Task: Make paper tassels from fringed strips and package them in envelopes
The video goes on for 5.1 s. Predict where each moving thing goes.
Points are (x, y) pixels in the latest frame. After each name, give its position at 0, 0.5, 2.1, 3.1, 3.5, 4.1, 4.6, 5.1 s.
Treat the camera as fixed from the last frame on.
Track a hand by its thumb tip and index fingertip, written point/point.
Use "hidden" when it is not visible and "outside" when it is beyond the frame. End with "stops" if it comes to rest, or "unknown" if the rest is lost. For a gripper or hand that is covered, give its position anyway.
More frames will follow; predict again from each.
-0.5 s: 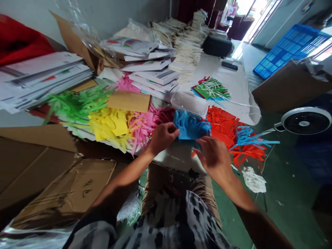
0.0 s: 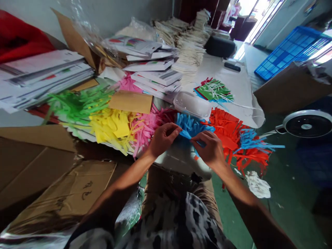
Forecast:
blue fringed paper strip: (190, 130) (191, 132) outside (235, 151) (235, 187) (223, 166) (190, 164) (187, 167)
left hand: (181, 129)/(181, 131) (186, 138)/(188, 136) (179, 117)/(180, 118) (251, 165)/(252, 153) (264, 204)/(243, 187) (216, 183)/(205, 181) (165, 167)/(178, 145) (176, 181)/(185, 176)
right hand: (192, 140)/(192, 142) (192, 137)/(194, 140) outside (264, 166)/(261, 166) (264, 193)/(243, 164) (250, 167)/(253, 168) (200, 187)/(194, 186) (199, 182)/(193, 177)

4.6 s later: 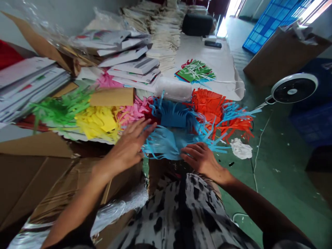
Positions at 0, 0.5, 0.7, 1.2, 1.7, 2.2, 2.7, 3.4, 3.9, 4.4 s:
blue fringed paper strip: (175, 142) (174, 146) (171, 145) (172, 142) (170, 142) (171, 141) (168, 142) (175, 142) (173, 142) (170, 142)
left hand: (151, 148)/(159, 126) (165, 159)/(173, 153) (161, 152)/(164, 152) (161, 142)/(159, 144) (153, 140)/(153, 133) (180, 162)/(179, 147) (153, 156)/(155, 150) (171, 149)/(174, 146) (168, 150)/(172, 146) (161, 142)/(158, 145)
right hand: (185, 159)/(179, 159) (186, 156)/(180, 153) (183, 146)/(184, 149) (180, 139)/(186, 140) (179, 139)/(186, 140) (192, 130)/(192, 127) (186, 149)/(182, 147) (183, 144)/(180, 147) (179, 147)/(177, 148) (180, 138)/(181, 140)

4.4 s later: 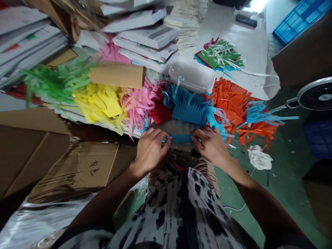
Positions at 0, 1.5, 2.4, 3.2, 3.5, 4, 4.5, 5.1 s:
blue fringed paper strip: (181, 139) (188, 140) (184, 139) (182, 139) (182, 140) (187, 140) (184, 140) (182, 139)
left hand: (171, 138)/(167, 140) (178, 146)/(186, 144) (176, 143)/(179, 140) (173, 137)/(169, 136) (173, 143)/(179, 142) (179, 142)/(181, 143) (181, 142)/(179, 141) (173, 135)/(170, 136)
right hand: (193, 136)/(193, 138) (198, 146)/(193, 142) (190, 141)/(188, 141) (192, 138)/(194, 138) (192, 145)/(186, 144) (197, 146)/(189, 143) (189, 139)/(189, 140) (193, 137)/(194, 139)

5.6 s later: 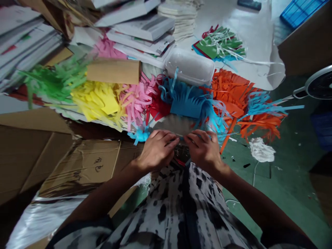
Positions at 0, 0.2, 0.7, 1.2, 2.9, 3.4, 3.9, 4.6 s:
blue fringed paper strip: (182, 138) (180, 145) (190, 143) (213, 136) (150, 182) (140, 167) (146, 137) (163, 139)
left hand: (174, 146)/(180, 139) (171, 151)/(178, 147) (197, 138)/(196, 143) (225, 143)/(211, 139) (151, 186)/(151, 197) (143, 173)/(146, 162) (158, 133)/(161, 136) (176, 138)/(176, 141)
right hand: (189, 142)/(183, 138) (182, 148)/(180, 143) (203, 134)/(200, 138) (226, 125)/(220, 125) (149, 178)/(149, 174) (155, 161)/(150, 167) (187, 77)/(185, 78) (196, 66)/(193, 65)

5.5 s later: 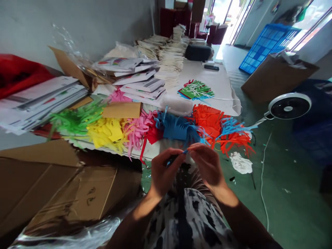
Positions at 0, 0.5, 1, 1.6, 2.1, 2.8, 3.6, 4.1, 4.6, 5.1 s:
blue fringed paper strip: (177, 156) (185, 159) (185, 160) (186, 161) (187, 162) (185, 162) (189, 162) (194, 173) (200, 161) (242, 120)
left hand: (185, 154)/(184, 155) (196, 156)/(194, 157) (195, 157)/(194, 158) (197, 158)/(195, 159) (199, 160)/(198, 161) (198, 157)/(197, 159) (195, 157)/(191, 156) (199, 164)/(195, 176) (202, 166)/(199, 175) (162, 145)/(163, 143)
right hand: (190, 152)/(190, 151) (200, 152)/(198, 152) (200, 152)/(196, 151) (200, 154)/(198, 156) (202, 155)/(200, 155) (201, 157)/(201, 157) (200, 156)/(199, 155) (204, 158)/(203, 162) (213, 149)/(208, 153) (230, 129)/(226, 122)

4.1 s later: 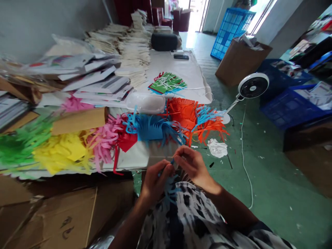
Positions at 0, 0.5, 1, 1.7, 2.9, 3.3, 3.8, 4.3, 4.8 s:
blue fringed paper strip: (170, 173) (178, 158) (211, 108) (201, 115) stops
red fringed paper strip: (127, 140) (127, 140) (127, 140) (127, 140) (118, 139) (123, 138) (123, 135) (119, 137) (114, 129)
left hand: (172, 164)/(172, 176) (176, 165)/(177, 174) (133, 152)/(136, 149) (129, 148)/(130, 147) (102, 149)/(105, 145) (119, 143)/(120, 140) (127, 142)/(124, 144) (113, 140)/(115, 145) (84, 136)/(86, 142)
right hand: (175, 157)/(175, 161) (182, 146)/(180, 150) (199, 119)/(195, 113) (210, 142)/(213, 144) (128, 139)/(129, 139) (126, 139)/(130, 138) (120, 131)/(124, 133) (123, 132)/(126, 134) (130, 115)/(135, 117)

